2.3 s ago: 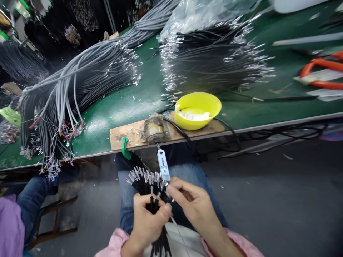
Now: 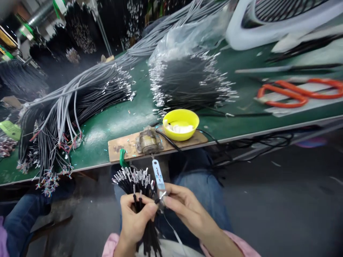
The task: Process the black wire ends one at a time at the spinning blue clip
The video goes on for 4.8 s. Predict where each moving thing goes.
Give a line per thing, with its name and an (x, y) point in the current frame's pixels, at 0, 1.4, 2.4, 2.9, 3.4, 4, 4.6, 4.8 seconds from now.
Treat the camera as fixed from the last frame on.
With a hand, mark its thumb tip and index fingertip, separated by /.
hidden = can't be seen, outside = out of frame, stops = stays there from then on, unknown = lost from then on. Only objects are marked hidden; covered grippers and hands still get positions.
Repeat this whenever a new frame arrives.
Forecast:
bundle of short black wires: (140, 203) (137, 199) (144, 216) (144, 216) (145, 214) (143, 214) stops
left hand: (156, 199)/(158, 212) (163, 207)/(163, 210) (156, 215)/(152, 209) (156, 214)/(154, 208) (156, 212)/(156, 208) (156, 205)/(156, 216) (153, 203)/(153, 218) (152, 201)/(153, 217)
right hand: (161, 196)/(158, 201) (164, 161)/(161, 180) (161, 193)/(162, 204) (161, 193)/(161, 200) (159, 191)/(160, 197) (157, 196)/(159, 203) (156, 196)/(159, 208) (155, 197)/(160, 209)

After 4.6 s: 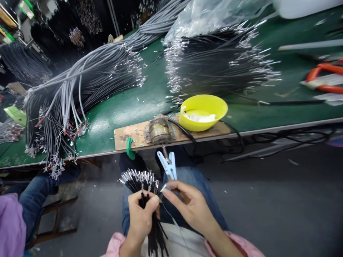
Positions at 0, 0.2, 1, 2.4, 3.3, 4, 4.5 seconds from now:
bundle of short black wires: (146, 201) (146, 201) (141, 199) (138, 191) (143, 200) (155, 221) (158, 218)
left hand: (160, 193)/(158, 206) (159, 190)/(157, 204) (149, 185)/(149, 200) (163, 197)/(164, 196) (160, 194)/(161, 193) (172, 221)/(175, 223) (172, 207)/(174, 218)
right hand: (162, 186)/(165, 197) (162, 187)/(165, 198) (165, 186)/(168, 195) (170, 148)/(155, 161) (172, 184)/(174, 193) (170, 211)/(173, 225) (179, 202)/(180, 224)

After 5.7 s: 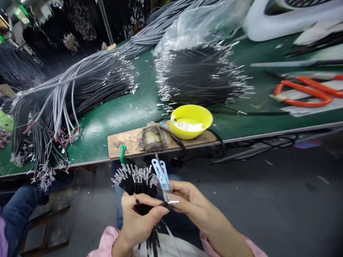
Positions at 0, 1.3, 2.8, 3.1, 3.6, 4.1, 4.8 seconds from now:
bundle of short black wires: (142, 200) (138, 198) (142, 213) (147, 218) (157, 225) (158, 223) (150, 204)
left hand: (166, 206)/(163, 208) (167, 205)/(168, 206) (160, 209)/(162, 221) (158, 201)/(149, 189) (170, 217)/(163, 199) (174, 225)/(171, 225) (161, 202)/(168, 213)
right hand: (166, 197)/(164, 199) (161, 157)/(155, 169) (166, 187)/(174, 203) (160, 199)/(168, 212) (153, 221)/(159, 236) (168, 207)/(170, 213) (170, 190)/(168, 209)

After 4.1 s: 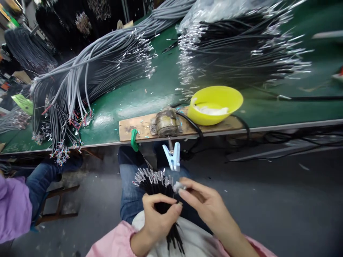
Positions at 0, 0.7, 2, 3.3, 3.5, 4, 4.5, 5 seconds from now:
bundle of short black wires: (162, 201) (157, 182) (150, 179) (147, 179) (147, 178) (145, 174) (146, 171) (146, 171)
left hand: (178, 204)/(175, 204) (168, 181)/(173, 193) (176, 186)/(173, 188) (167, 188)/(166, 195) (171, 191)/(169, 194) (171, 180)/(170, 182) (170, 178)/(170, 181) (172, 177)/(167, 182)
right hand: (175, 186)/(176, 192) (180, 171)/(175, 188) (175, 176)/(170, 180) (173, 180)/(168, 195) (171, 174)/(171, 187) (177, 145)/(162, 152) (176, 138)/(163, 145) (175, 139)/(162, 145)

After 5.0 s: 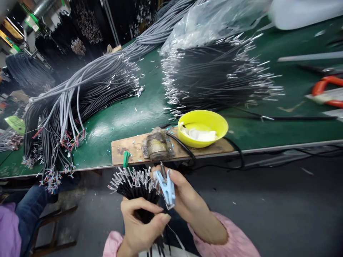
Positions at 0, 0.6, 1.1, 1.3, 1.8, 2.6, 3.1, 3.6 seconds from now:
bundle of short black wires: (141, 203) (142, 216) (142, 215) (142, 217) (138, 211) (142, 220) (146, 237) (150, 246)
left hand: (169, 213)/(166, 217) (156, 218)/(159, 227) (165, 220)/(161, 224) (169, 227)/(169, 229) (170, 217)/(171, 215) (165, 228)/(166, 228) (171, 246)/(170, 244) outside
right hand: (166, 170)/(155, 174) (164, 216)/(165, 208) (163, 216)/(164, 222) (165, 203)/(167, 209) (164, 172)/(158, 176) (167, 200)/(175, 216) (163, 217)/(167, 227) (158, 227)/(162, 233)

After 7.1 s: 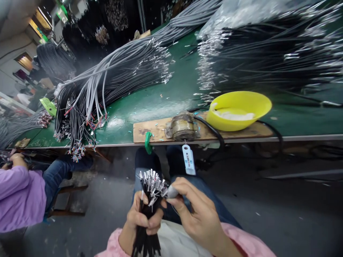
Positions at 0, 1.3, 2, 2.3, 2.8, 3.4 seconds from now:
bundle of short black wires: (148, 211) (161, 198) (158, 199) (157, 198) (156, 196) (157, 201)
left hand: (151, 195)/(156, 188) (172, 198)/(167, 189) (173, 200)/(175, 195) (175, 200)/(172, 195) (177, 199)/(170, 192) (172, 197)/(167, 193)
right hand: (171, 191)/(170, 203) (183, 185)/(180, 195) (181, 187)/(183, 197) (180, 189)/(179, 196) (179, 189)/(175, 196) (183, 188)/(179, 189)

